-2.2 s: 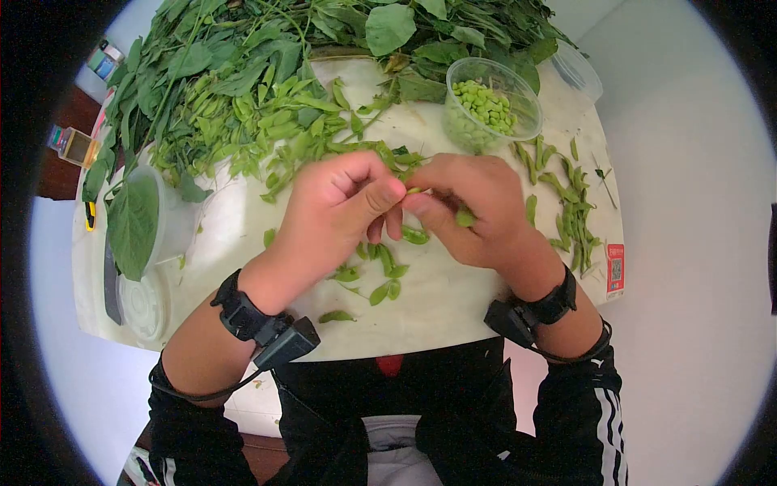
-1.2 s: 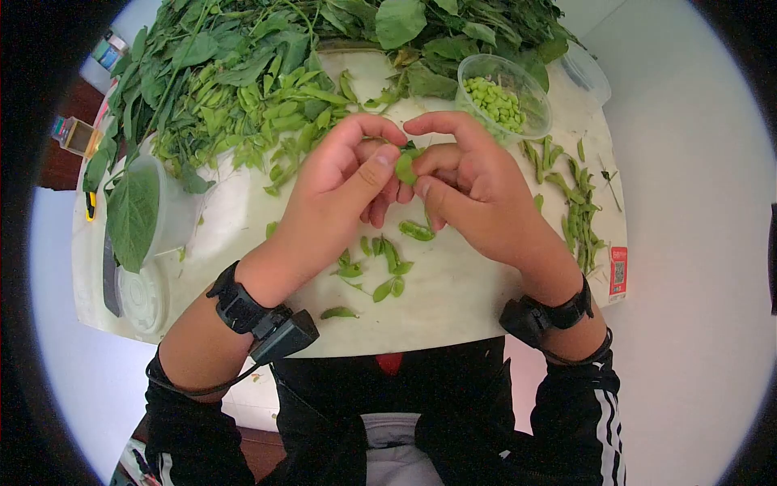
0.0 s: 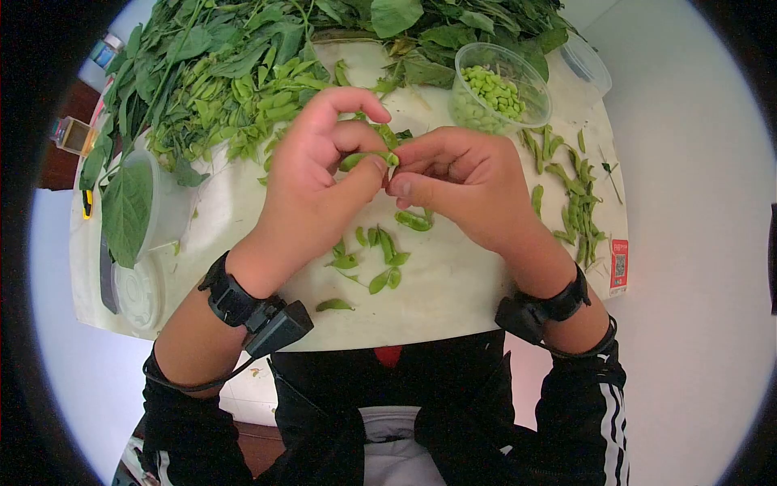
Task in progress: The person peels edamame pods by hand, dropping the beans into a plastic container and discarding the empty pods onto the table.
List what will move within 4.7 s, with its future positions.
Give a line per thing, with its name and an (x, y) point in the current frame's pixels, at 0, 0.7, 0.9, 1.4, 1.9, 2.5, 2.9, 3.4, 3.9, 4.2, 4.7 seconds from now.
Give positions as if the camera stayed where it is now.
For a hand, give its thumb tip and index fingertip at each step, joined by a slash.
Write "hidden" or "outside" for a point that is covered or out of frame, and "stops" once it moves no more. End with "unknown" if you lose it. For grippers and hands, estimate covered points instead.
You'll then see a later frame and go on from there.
green edamame pod: (368, 160) (354, 155) (368, 144) (355, 129) (364, 140) (377, 149) (387, 167) (380, 168) (353, 145) (378, 171) (388, 175)
small green edamame pod: hidden hidden hidden hidden (585, 147) hidden hidden hidden (456, 199) (448, 192) (434, 182)
left hand: (378, 164)/(379, 116) (375, 166)/(384, 150) (380, 155)/(387, 139) (362, 146)/(372, 115) (378, 160)/(384, 132) (387, 143)/(391, 128) (394, 152)/(389, 141) (385, 149)/(388, 149) (378, 136)/(373, 113) (385, 157)/(396, 123) (398, 179)/(400, 128)
right hand: (395, 178)/(393, 166) (518, 89)/(515, 80) (568, 80)/(570, 66) (573, 183)/(578, 162) (590, 167)/(590, 154) (407, 169)/(420, 162) (419, 190)/(411, 175) (429, 192)/(420, 177) (400, 189)/(430, 184) (385, 198)/(423, 192) (410, 184)/(422, 193)

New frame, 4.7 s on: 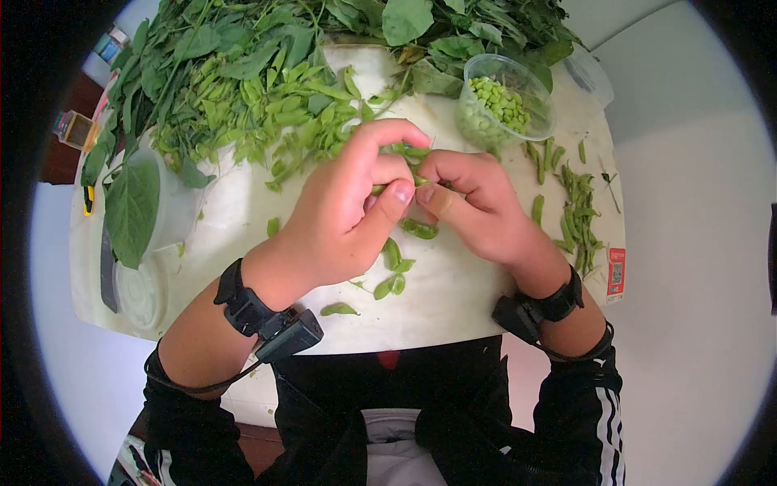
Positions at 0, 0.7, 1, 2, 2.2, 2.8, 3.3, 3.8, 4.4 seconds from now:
green edamame pod: (398, 186) (395, 165) hidden hidden hidden (375, 186) (422, 165) (418, 167) (419, 211)
small green edamame pod: (442, 193) (423, 178) (427, 190) (423, 185) (422, 182) (544, 150) hidden hidden hidden
left hand: (409, 191)/(411, 140) (383, 154)/(393, 150) (420, 185)/(411, 196) (415, 175)/(398, 215) (418, 170)/(407, 216) (371, 117)/(418, 135) (407, 152)/(418, 129) (400, 163)/(412, 140) (424, 183)/(423, 155)
right hand: (419, 195)/(430, 203) (438, 185)/(448, 198) (433, 193)/(440, 207) (433, 195)/(440, 189) (431, 188)/(439, 182) (525, 104)/(529, 94) (441, 163)/(444, 164) (432, 175)/(429, 159) (430, 220)/(437, 227)

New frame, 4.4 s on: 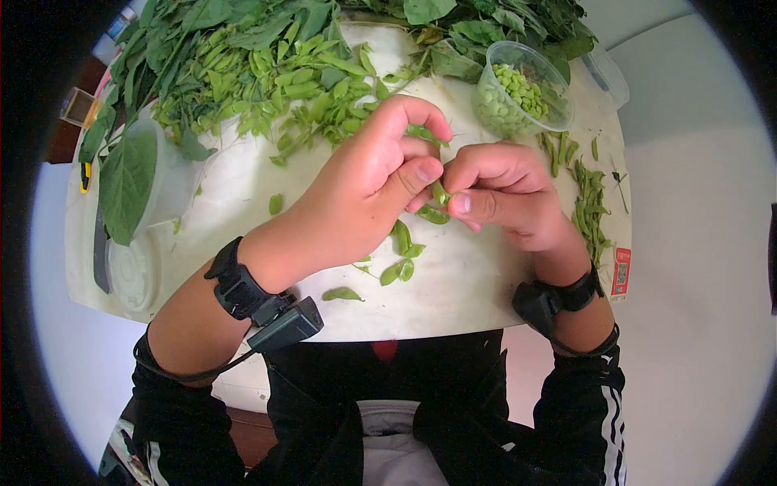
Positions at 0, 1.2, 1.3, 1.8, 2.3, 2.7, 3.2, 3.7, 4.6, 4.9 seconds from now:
green edamame pod: (438, 192) (449, 187) (452, 188) (451, 178) (441, 166) (446, 168) (414, 142) (417, 148) (428, 150) (429, 152)
left hand: (447, 162)/(445, 134) (448, 190)/(451, 150) (450, 189)/(453, 149) (421, 183)/(442, 144) (446, 175)/(450, 166) (448, 174)/(435, 185) (426, 139)/(412, 152) (433, 158)/(425, 164) (425, 162)/(418, 158) (421, 159)/(416, 157)
right hand: (450, 202)/(456, 211) (458, 187)/(462, 197) (462, 183)/(465, 193) (467, 167)/(464, 186) (466, 158)/(468, 173) (472, 151)/(475, 167) (460, 144)/(464, 131) (443, 162)/(438, 147) (437, 164)/(436, 141) (439, 165)/(439, 149)

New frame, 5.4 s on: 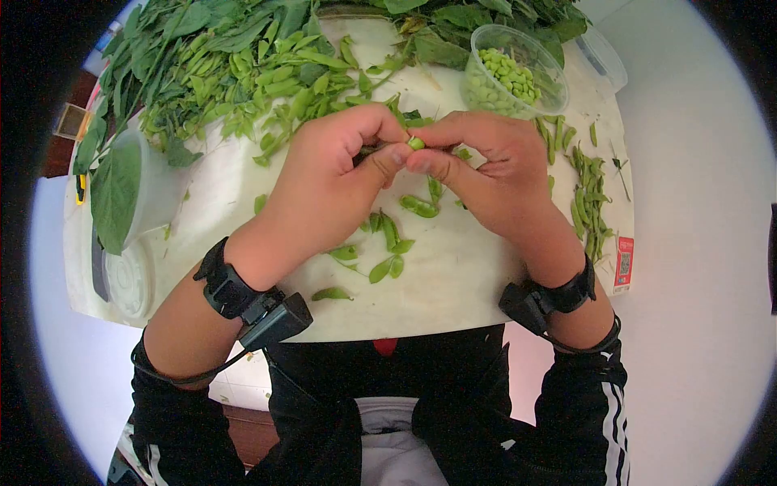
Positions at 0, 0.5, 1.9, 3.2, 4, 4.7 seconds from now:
green edamame pod: (414, 143) (422, 133) (410, 165) (420, 137) hidden hidden
left hand: (403, 151)/(395, 157) (407, 135)/(413, 150) (399, 125)/(397, 162) (403, 158)/(411, 124) (403, 144)/(400, 112) (403, 138)/(399, 107)
right hand: (410, 158)/(418, 142) (426, 145)/(427, 124) (416, 175)/(424, 164) (429, 147)/(450, 124) (448, 137)/(438, 124) (459, 120)/(447, 129)

